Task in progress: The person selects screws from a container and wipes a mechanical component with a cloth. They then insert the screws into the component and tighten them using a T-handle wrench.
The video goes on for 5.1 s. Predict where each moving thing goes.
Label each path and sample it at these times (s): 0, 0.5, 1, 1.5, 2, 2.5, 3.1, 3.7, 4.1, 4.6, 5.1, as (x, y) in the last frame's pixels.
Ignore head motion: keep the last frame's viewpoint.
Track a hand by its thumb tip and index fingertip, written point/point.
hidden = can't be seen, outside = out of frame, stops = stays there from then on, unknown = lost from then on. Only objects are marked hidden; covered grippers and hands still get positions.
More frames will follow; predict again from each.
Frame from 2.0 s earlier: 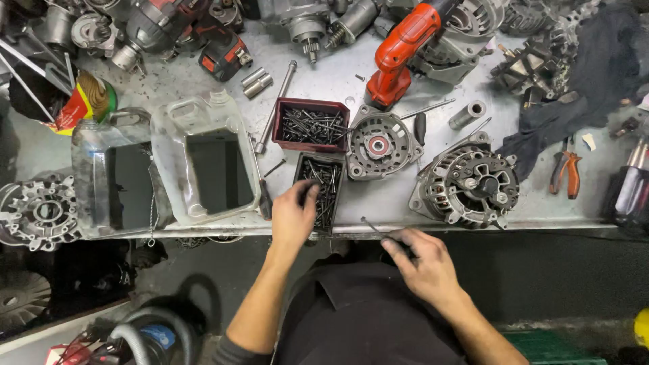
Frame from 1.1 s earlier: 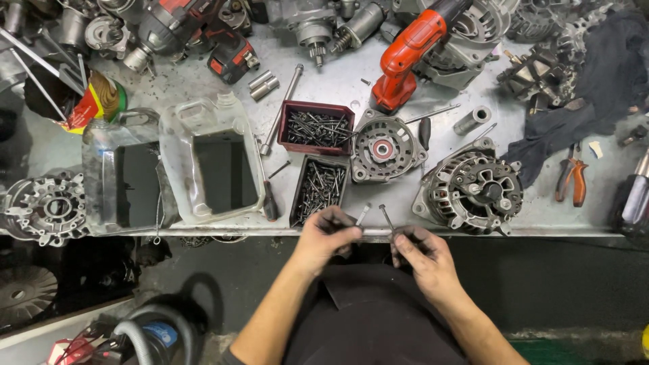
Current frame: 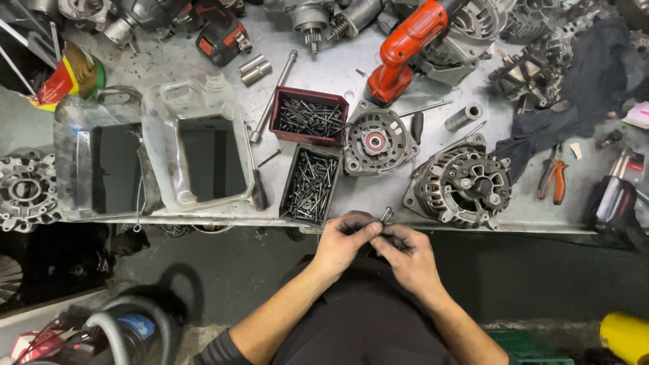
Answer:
long metal screw: (385, 218) (371, 238) (367, 235) (356, 230) (374, 225) (389, 223) (388, 225) (375, 223) (369, 226) hidden hidden
long metal screw: hidden hidden hidden hidden hidden hidden hidden (359, 216) (364, 219) (344, 220) (354, 229)
left hand: (377, 228)/(378, 227) (371, 223)/(377, 213) (372, 229)/(375, 220) (345, 217)/(347, 207) (313, 181)/(323, 176) (308, 175)/(310, 172) (305, 172)/(310, 160) (355, 216)/(359, 212) (361, 225)/(363, 215) (337, 210)/(338, 195) (353, 235)/(352, 209)
right hand: (376, 240)/(376, 237) (385, 241)/(371, 241) (371, 245)/(362, 244) (361, 244)/(355, 249) (378, 238)/(368, 242) (391, 237)/(382, 240) (389, 241)/(379, 243) (373, 240)/(368, 238) (367, 243)/(365, 243) (368, 245)/(363, 243) (359, 251)/(362, 230)

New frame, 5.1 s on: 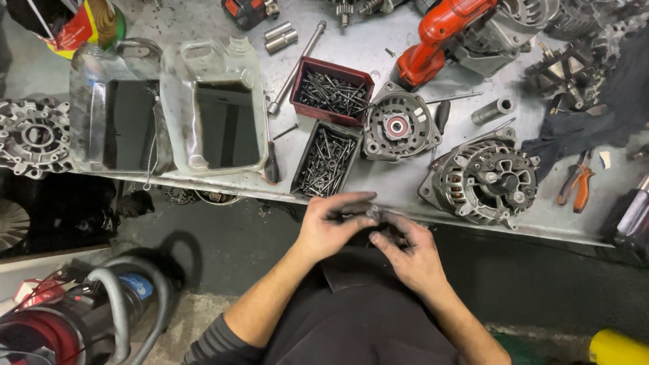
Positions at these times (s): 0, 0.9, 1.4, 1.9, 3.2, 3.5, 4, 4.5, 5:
left hand: (371, 220)/(373, 194) (362, 210)/(368, 186) (379, 223)/(380, 201) (316, 182)/(317, 168) (331, 179)/(337, 167) (334, 177)/(327, 166) (355, 172)/(350, 162) (391, 225)/(389, 208) (392, 225)/(393, 209)
right hand: (374, 238)/(378, 217) (392, 236)/(382, 240) (382, 238)/(384, 240) (380, 251)/(381, 239) (371, 255)/(374, 240) (373, 254)/(374, 240) (382, 230)/(383, 214) (387, 223)/(390, 216) (390, 227)/(390, 222)

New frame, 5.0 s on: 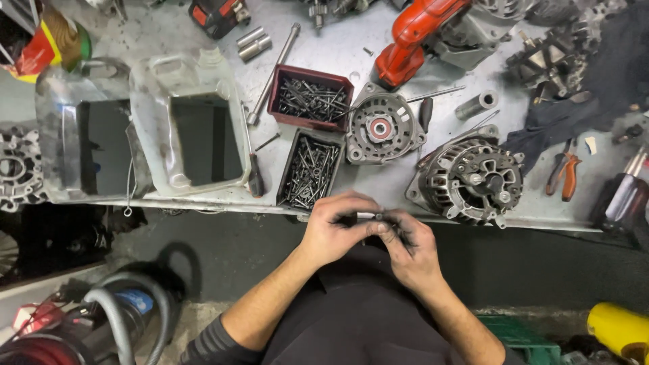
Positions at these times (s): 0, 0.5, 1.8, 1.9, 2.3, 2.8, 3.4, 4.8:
dark grey cloth: (588, 93) (588, 93) (563, 103) (579, 98) (599, 99) (602, 101) (593, 112) (587, 108)
left hand: (381, 227)/(380, 210) (401, 217)/(391, 209) (503, 187)/(501, 181) (518, 195)/(518, 192) (535, 185)/(535, 178) (549, 179)/(551, 182) (548, 197)/(548, 192) (527, 185)/(526, 181)
right hand: (380, 227)/(380, 221) (411, 232)/(404, 225) (541, 206)/(539, 200) (548, 207)/(542, 203) (581, 183)/(566, 189) (562, 195)/(570, 192) (552, 200)/(537, 206) (556, 191)/(539, 205)

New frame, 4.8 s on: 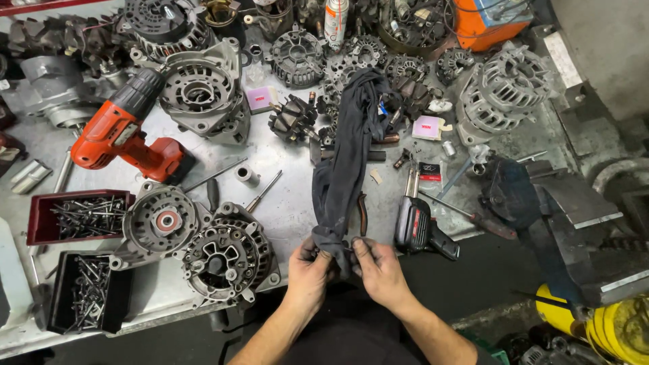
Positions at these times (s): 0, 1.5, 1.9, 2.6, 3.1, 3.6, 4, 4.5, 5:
long metal screw: hidden (344, 238) (342, 248) hidden hidden (342, 253) hidden hidden hidden
left hand: (330, 244)/(332, 239) (306, 240)/(311, 240) (324, 245)/(327, 238) (329, 242)/(331, 245) (331, 240)/(334, 248) (299, 226)/(305, 238) (329, 249)/(329, 251) (334, 248)/(339, 249) (340, 259)/(347, 261)
right hand: (354, 243)/(351, 257) (352, 246)/(348, 247) (340, 255)/(343, 247) (342, 246)/(347, 247) (334, 256)/(331, 267) (351, 243)/(345, 251) (348, 247)/(346, 249) (361, 235)/(356, 223) (349, 250)/(347, 240)

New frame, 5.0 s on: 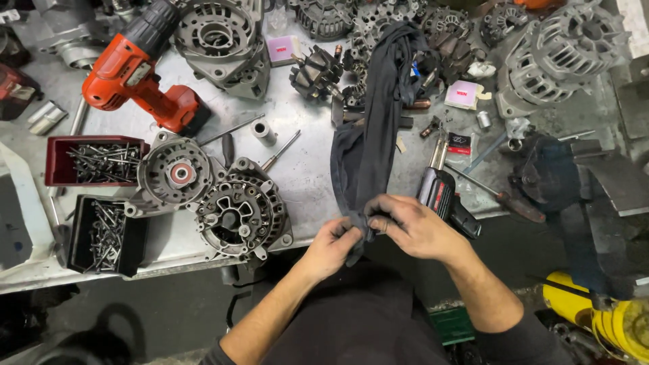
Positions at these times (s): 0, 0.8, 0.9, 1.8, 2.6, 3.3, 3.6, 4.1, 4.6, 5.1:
dark grey cloth: (373, 137) (372, 139) (371, 137) (372, 134) (372, 110) stops
long metal screw: hidden hidden hidden (376, 225) (481, 174) (382, 214) (338, 232) (264, 263) (268, 259) (273, 251)
left hand: (360, 230)/(367, 232) (367, 242)/(373, 240) (368, 241)/(372, 239) (364, 209)/(370, 225) (371, 165)/(364, 151) (197, 236)/(188, 223) (236, 253)/(202, 223) (239, 264)/(206, 222) (243, 259)/(216, 218) (243, 261)/(219, 222)
right hand: (372, 222)/(370, 211) (382, 217)/(390, 222) (385, 216)/(391, 219) (398, 219)/(397, 211) (501, 164)/(494, 180) (327, 225)/(323, 216) (294, 245)/(297, 232) (275, 262)/(277, 262) (278, 263)/(278, 259) (281, 258)/(281, 252)

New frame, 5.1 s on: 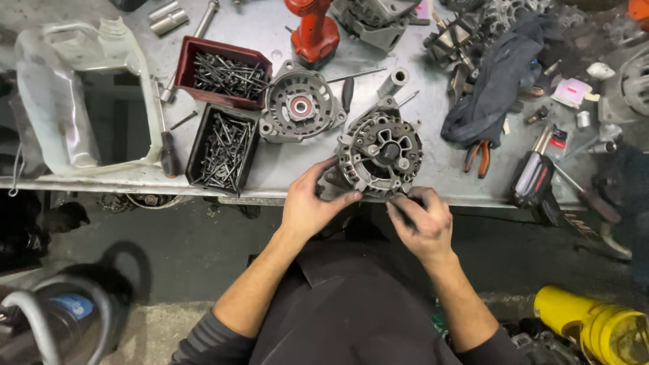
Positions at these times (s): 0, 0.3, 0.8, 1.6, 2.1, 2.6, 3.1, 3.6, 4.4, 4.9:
long metal screw: hidden hidden hidden hidden hidden hidden hidden hidden (384, 223) (410, 202)
left hand: (359, 199)/(336, 159) (333, 194)/(328, 172) (336, 208)/(336, 179) (346, 221)/(355, 211) (338, 214)/(343, 208) (337, 201)/(329, 176) (341, 214)/(341, 189) (371, 250)/(388, 206) (364, 232)/(379, 211) (348, 218)/(354, 211)
right hand: (390, 206)/(396, 198) (411, 197)/(421, 188) (392, 208)/(405, 197) (425, 204)/(434, 196) (398, 208)/(400, 196) (411, 199)/(418, 184) (402, 213)/(410, 203) (379, 238)/(381, 230) (405, 222)/(407, 216) (423, 203)/(429, 199)

